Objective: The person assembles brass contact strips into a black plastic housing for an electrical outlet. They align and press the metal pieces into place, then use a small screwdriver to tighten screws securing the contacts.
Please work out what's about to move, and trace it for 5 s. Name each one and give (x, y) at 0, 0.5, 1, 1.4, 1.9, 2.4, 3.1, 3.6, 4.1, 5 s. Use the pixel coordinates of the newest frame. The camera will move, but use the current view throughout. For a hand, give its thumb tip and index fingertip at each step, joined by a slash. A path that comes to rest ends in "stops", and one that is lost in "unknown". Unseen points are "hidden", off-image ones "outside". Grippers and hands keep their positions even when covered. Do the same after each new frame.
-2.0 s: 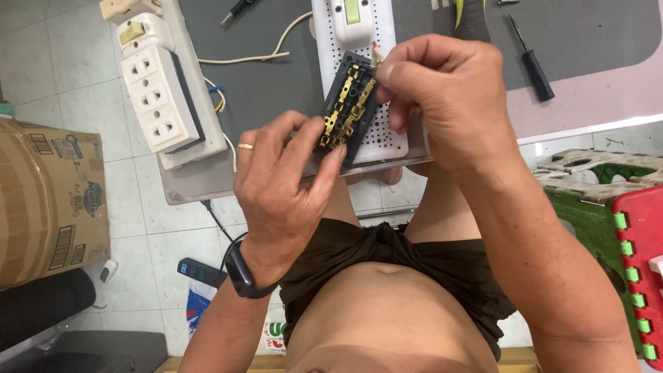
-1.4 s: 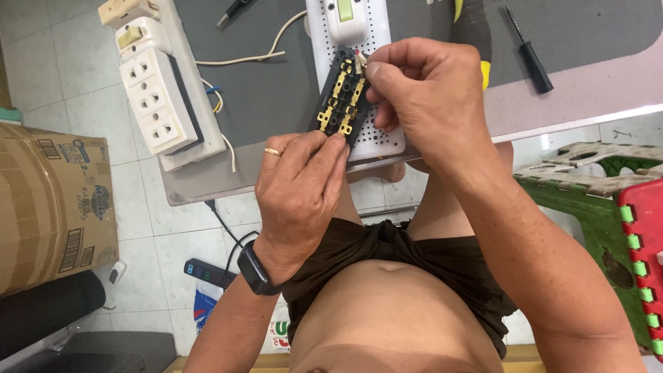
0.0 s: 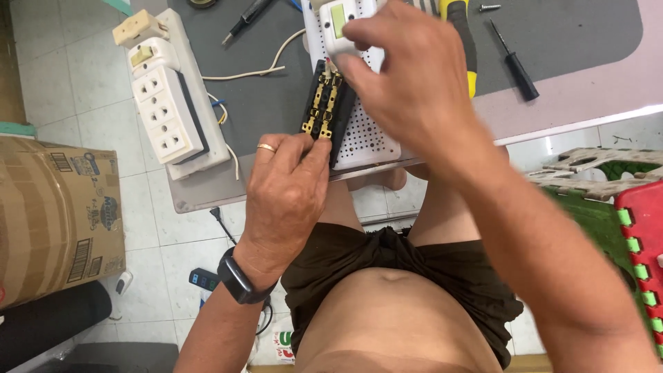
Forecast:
black plastic outlet housing: (327, 109) (314, 113) (318, 121) (323, 115) (357, 119) (373, 122) (350, 126) (355, 123) (358, 132) (375, 145)
brass contact strip with indicator light: (331, 105) (335, 104) (353, 107) (356, 107) (362, 111) (360, 115) (355, 113) (352, 110) (350, 110) (357, 132)
plain brass contact strip: (316, 103) (323, 105) (348, 110) (350, 108) (344, 109) (373, 122) stops
left hand: (323, 140)/(327, 142) (344, 157)/(326, 129) (379, 162)/(346, 138) (365, 153)/(353, 133) (353, 153)/(361, 129) (338, 117)/(345, 85) (345, 58)/(342, 81) (335, 67)/(341, 73) (342, 79)/(347, 73) (359, 101)/(331, 121)
right hand: (348, 57)/(347, 48) (343, 64)/(337, 60) (353, 67)/(362, 77) (377, 133)/(378, 106) (368, 175)/(374, 146) (349, 177)/(375, 147) (352, 152)/(358, 157) (355, 133)/(359, 111) (357, 139)/(357, 113) (379, 168)/(382, 175)

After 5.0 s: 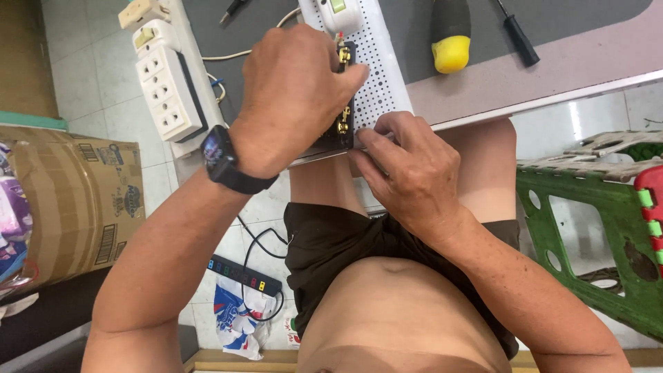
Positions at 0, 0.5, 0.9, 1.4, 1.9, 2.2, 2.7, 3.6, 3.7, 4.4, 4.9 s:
black plastic outlet housing: (343, 95) (322, 109) (322, 109) (300, 92) (361, 80) (372, 88) (372, 88) (372, 88) (372, 88) (384, 97) (382, 96)
brass contact strip with indicator light: (344, 98) (335, 99) (341, 84) (340, 69) (423, 7) (386, 40) (352, 54) (381, 63) (381, 65) (385, 80) (385, 79)
left hand: (345, 67)/(318, 88) (341, 56)/(311, 69) (321, 14)/(300, 50) (328, 149)/(293, 47) (385, 134)/(334, 36) (337, 78)/(302, 24) (335, 13)/(344, 21) (350, 33)/(352, 23) (351, 30)/(351, 29) (352, 38)/(375, 36) (384, 77)/(369, 35)
right hand: (364, 133)/(365, 139) (352, 131)/(351, 139) (347, 141)/(357, 128) (350, 90)/(357, 96) (423, 50)/(431, 43) (401, 64)/(404, 61) (362, 95)/(375, 73) (399, 98)/(404, 97) (399, 99)/(403, 98) (392, 139)/(421, 102) (390, 136)/(420, 94)

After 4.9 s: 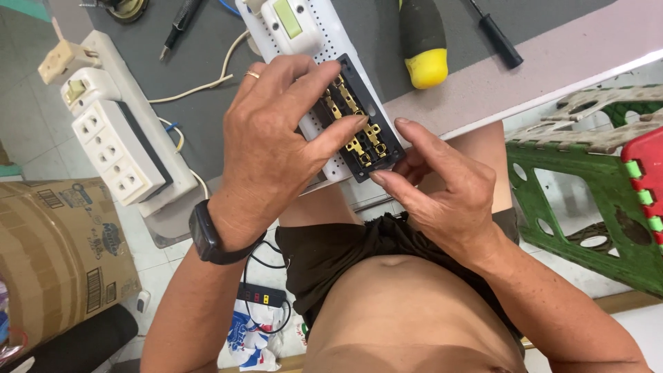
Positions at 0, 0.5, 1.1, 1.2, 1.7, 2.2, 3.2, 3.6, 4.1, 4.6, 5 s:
left hand: (358, 112)/(334, 70) (358, 115)/(340, 64) (361, 115)/(325, 63) (359, 116)/(328, 64) (325, 72)/(334, 71) (319, 69)/(353, 51) (315, 48)/(354, 44) (334, 59)/(327, 71) (333, 56)/(335, 77) (331, 90)/(335, 62) (341, 77)/(343, 53)
right hand: (375, 169)/(401, 125) (370, 173)/(388, 124) (351, 170)/(358, 85) (351, 169)/(361, 85) (348, 166)/(362, 83) (345, 167)/(354, 91) (348, 162)/(363, 93) (349, 160)/(365, 92) (349, 157)/(359, 88) (351, 155)/(359, 91) (346, 158)/(366, 89)

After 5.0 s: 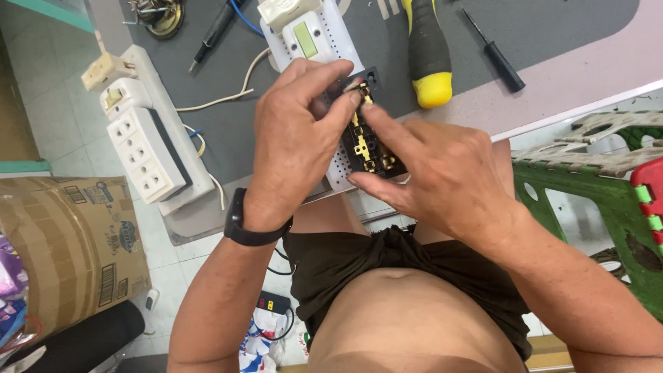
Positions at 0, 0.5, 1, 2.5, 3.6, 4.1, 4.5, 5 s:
black plastic outlet housing: (371, 126) (340, 119) (332, 130) (341, 119) (332, 140) (351, 154) (348, 118) (349, 122)
brass contact strip with indicator light: (375, 124) (346, 104) (351, 118) stops
plain brass contact strip: (359, 136) (335, 123) (325, 122) (335, 123) stops
precision screwdriver with blue cap: (217, 30) (217, 30) (217, 30) (217, 30) (202, 55) (358, 12) outside outside
left hand: (352, 94)/(355, 73) (323, 130)/(318, 90) (350, 180)/(331, 144) (375, 165)/(354, 134) (363, 172)/(349, 134) (379, 170)/(360, 134) (380, 165)/(360, 137) (379, 165)/(361, 134)
right hand: (354, 169)/(375, 106) (330, 170)/(353, 115) (360, 186)/(367, 150) (431, 97)/(468, 45) (223, 24)/(226, 28) (97, 15)/outside outside outside

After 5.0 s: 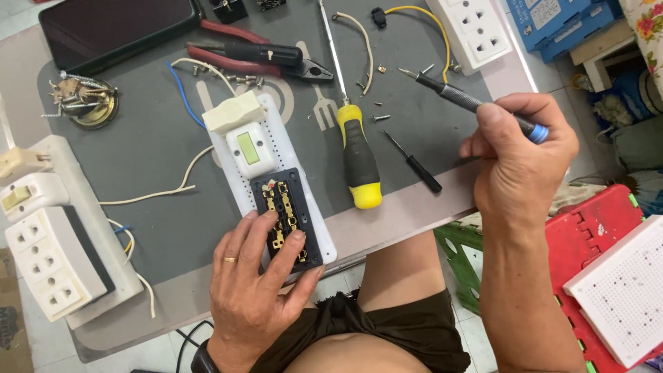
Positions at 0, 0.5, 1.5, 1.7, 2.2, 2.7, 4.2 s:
black plastic outlet housing: (286, 224) (286, 220) (286, 217) (283, 219) (271, 224) stops
precision screwdriver with blue cap: (474, 105) (472, 117) (451, 112) (454, 119) (447, 228) (315, 277) hidden
small silver screw: (378, 104) (378, 104) (378, 101) (379, 106) (366, 227) (264, 261) hidden
left hand: (316, 262)/(298, 236) (319, 263)/(299, 235) (317, 261)/(298, 234) (314, 259)/(296, 235) (303, 271)/(280, 241) (290, 265)/(267, 237) (290, 268)/(271, 244)
right hand: (486, 106)/(498, 113) (488, 105)/(512, 109) (477, 104)/(487, 109) (485, 108)/(495, 114) (511, 215)/(489, 219) (378, 259)/(386, 240) unknown

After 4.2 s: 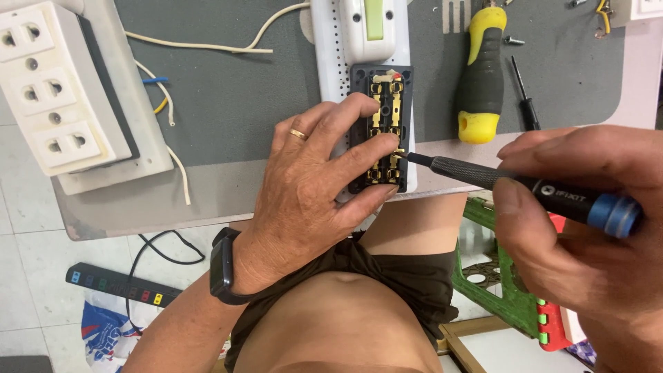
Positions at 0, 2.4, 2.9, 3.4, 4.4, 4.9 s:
black plastic outlet housing: (380, 128) (391, 131) (419, 128) (419, 129) (410, 129) (440, 176)
precision screwdriver with blue cap: hidden (577, 137) outside (628, 25) (654, 54) (648, 90)
small silver screw: outside outside outside outside (545, 12) (544, 44)
left hand: (385, 185)/(386, 148) (399, 181)/(397, 142) (401, 181)/(403, 143) (404, 182)/(404, 142) (399, 184)/(400, 144) (405, 172)/(401, 131)

